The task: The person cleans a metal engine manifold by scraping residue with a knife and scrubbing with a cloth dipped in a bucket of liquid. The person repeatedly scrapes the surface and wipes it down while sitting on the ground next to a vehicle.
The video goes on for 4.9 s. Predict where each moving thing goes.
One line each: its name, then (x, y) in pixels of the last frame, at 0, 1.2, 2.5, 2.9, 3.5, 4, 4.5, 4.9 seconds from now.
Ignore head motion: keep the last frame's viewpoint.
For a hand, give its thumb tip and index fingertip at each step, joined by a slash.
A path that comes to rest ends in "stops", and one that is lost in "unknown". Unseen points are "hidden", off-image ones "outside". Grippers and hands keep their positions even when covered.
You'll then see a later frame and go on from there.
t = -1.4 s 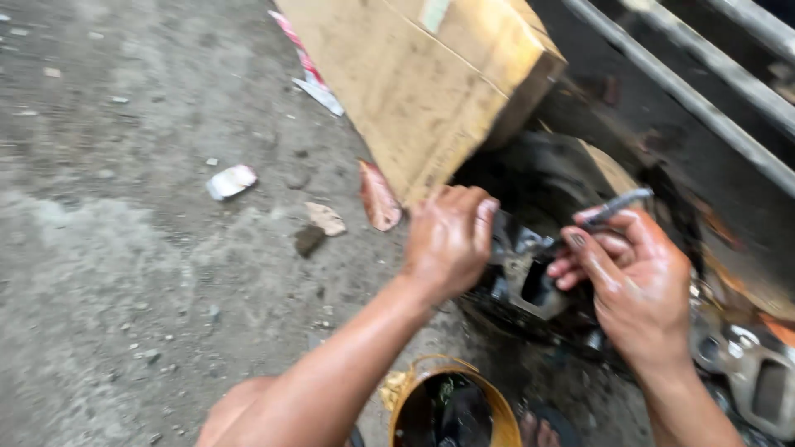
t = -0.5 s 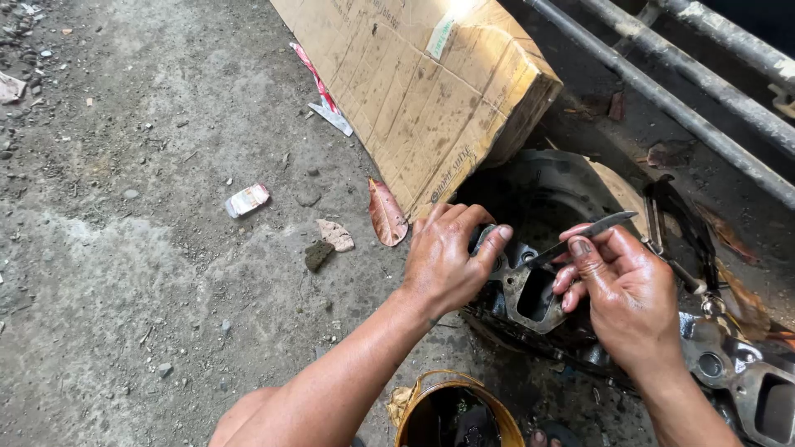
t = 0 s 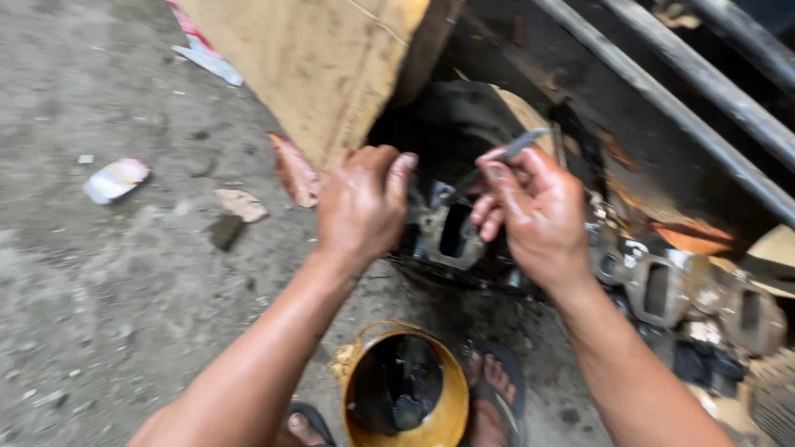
thin metal knife blade: (499, 159) (461, 189) (453, 199) (448, 210) (452, 195) (444, 196) (441, 205) (476, 175)
right hand: (489, 167)/(481, 163) (462, 193)/(452, 181) (452, 203)/(439, 192) (447, 212)/(435, 203) (445, 207)/(431, 196) (441, 205)/(424, 196) (442, 212)/(424, 202) (473, 184)/(463, 176)

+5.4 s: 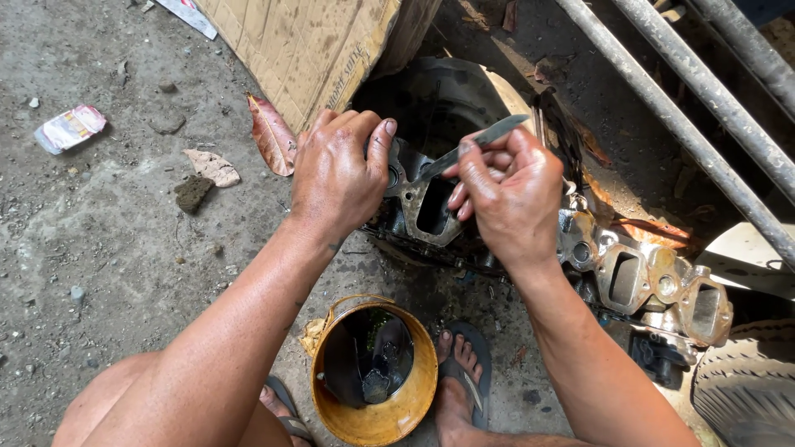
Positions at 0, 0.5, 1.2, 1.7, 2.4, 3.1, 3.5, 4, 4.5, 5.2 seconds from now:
thin metal knife blade: (467, 148) (474, 142) (449, 144) (457, 137) (412, 84) (427, 102) (505, 134) (509, 161) (489, 181) (471, 217)
left hand: (390, 121)/(386, 144) (389, 119)/(383, 144) (390, 119)/(384, 145) (386, 115)/(381, 146) (364, 111)/(389, 133) (373, 112)/(377, 143) (391, 124)/(385, 135) (391, 124)/(384, 137) (391, 121)/(385, 131) (387, 117)/(388, 132)
right hand: (466, 145)/(468, 145) (459, 146)/(461, 146) (442, 149)/(440, 146) (446, 142)/(445, 137) (410, 86)/(396, 92) (428, 111)/(418, 118) (497, 135)/(506, 146) (510, 159)/(519, 163) (478, 188)/(497, 184) (461, 199)/(475, 220)

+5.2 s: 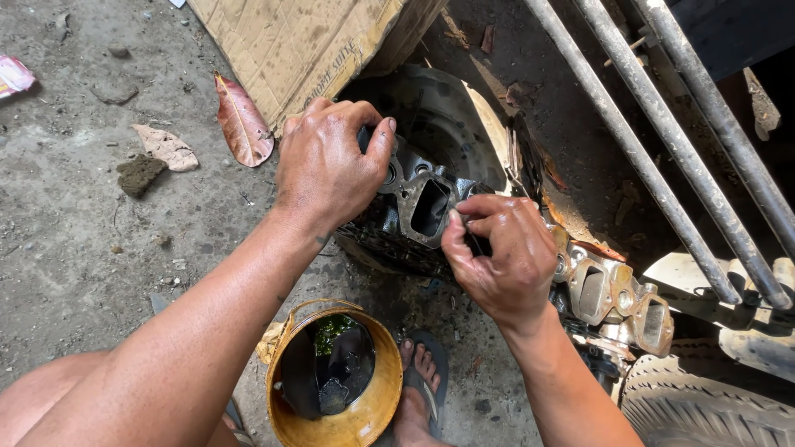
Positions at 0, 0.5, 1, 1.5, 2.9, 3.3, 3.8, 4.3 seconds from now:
thin metal knife blade: (466, 231) (458, 234) (462, 239) (463, 236) (451, 228) (454, 226) (512, 205) (508, 215)
right hand: (457, 211)/(469, 234) (447, 219)/(459, 244) (456, 224)/(467, 251) (456, 224)/(465, 251) (449, 221)/(461, 251) (453, 218)/(467, 246) (497, 187)/(514, 188) (509, 221)/(501, 215)

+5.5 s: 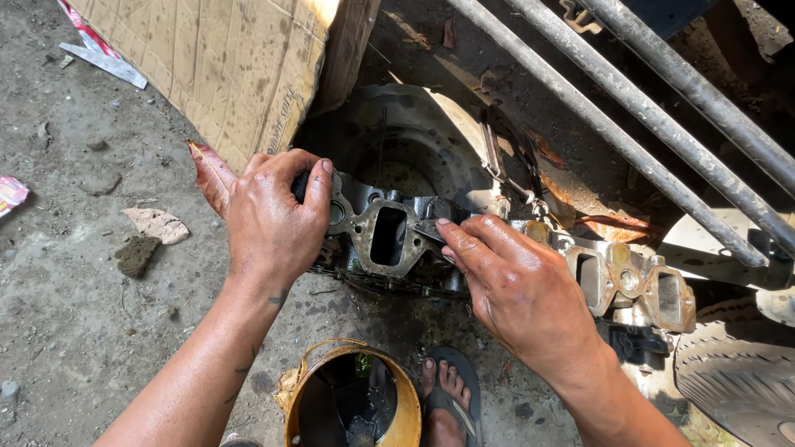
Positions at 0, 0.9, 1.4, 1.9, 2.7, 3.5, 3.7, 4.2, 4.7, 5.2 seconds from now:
thin metal knife blade: (435, 233) (421, 224) (421, 225) (421, 226) (416, 219) (405, 214) (399, 217) (385, 214) (390, 210) (388, 207)
right hand: (450, 252)/(436, 222) (438, 247)/(425, 228) (449, 246)/(425, 230) (452, 248)/(425, 230) (450, 237)/(417, 222) (441, 239)/(406, 218) (439, 236)/(402, 218) (432, 228)/(390, 215) stops

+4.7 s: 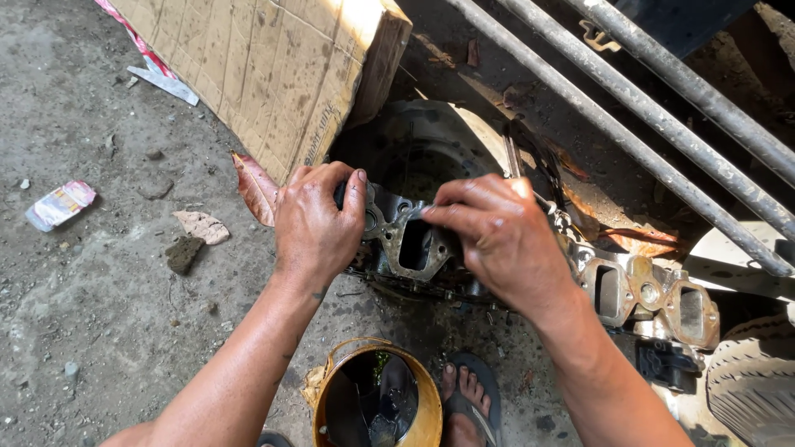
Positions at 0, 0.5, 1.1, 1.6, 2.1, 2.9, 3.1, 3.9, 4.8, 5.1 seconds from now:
thin metal knife blade: (422, 212) (421, 209) (403, 225) (397, 228) (385, 227) hidden hidden hidden hidden hidden
left hand: (361, 175)/(359, 187) (360, 174)/(358, 187) (361, 174)/(359, 187) (358, 171)/(352, 195) (339, 158)/(366, 177) (398, 206)/(362, 180) (405, 220)/(364, 181) (383, 216)/(352, 201) (385, 193)/(357, 186) (396, 189)/(368, 181)
right hand: (465, 228)/(423, 215) (464, 228)/(421, 215) (454, 241)/(403, 225) (442, 238)/(397, 229) (429, 240)/(384, 227) (398, 402)/(379, 403) (382, 408)/(367, 398) (373, 446)/(372, 431) (365, 396)/(366, 386) (367, 403)/(365, 393)

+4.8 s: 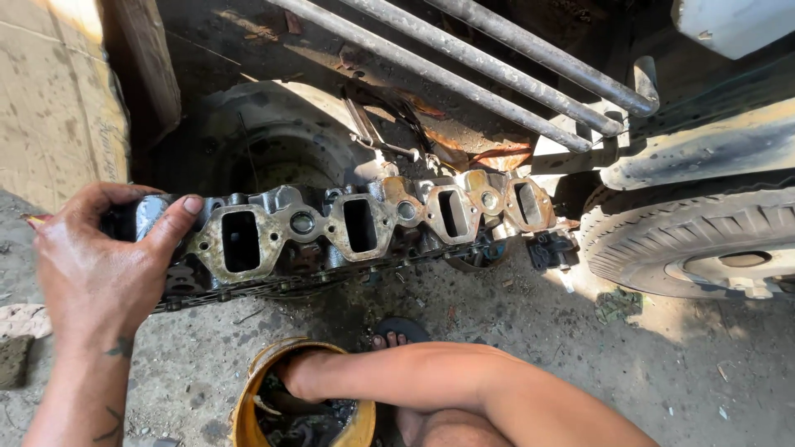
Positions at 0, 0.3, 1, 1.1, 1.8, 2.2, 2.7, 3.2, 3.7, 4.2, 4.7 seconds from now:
yellowish scrubbing cloth: hidden hidden hidden hidden hidden (268, 414) (407, 183) (377, 169) (263, 236) (318, 271) (306, 217)
left hand: (195, 199)/(159, 204) (197, 192)/(166, 193) (185, 198)/(157, 195) (183, 198)/(160, 196) (185, 196)/(159, 200) (191, 201)/(159, 200) (182, 203)/(154, 196) (180, 198)/(154, 191) (177, 192)/(153, 185) stops
right hand: (295, 405)/(296, 394) (295, 411)/(293, 402) (308, 389)/(282, 387) (288, 393)/(288, 387) (294, 402)/(266, 408) (299, 404)/(226, 384) (408, 196)/(403, 168) (367, 184)/(368, 171) (280, 243)/(279, 225) (329, 272)/(316, 261) (318, 240)/(312, 229)

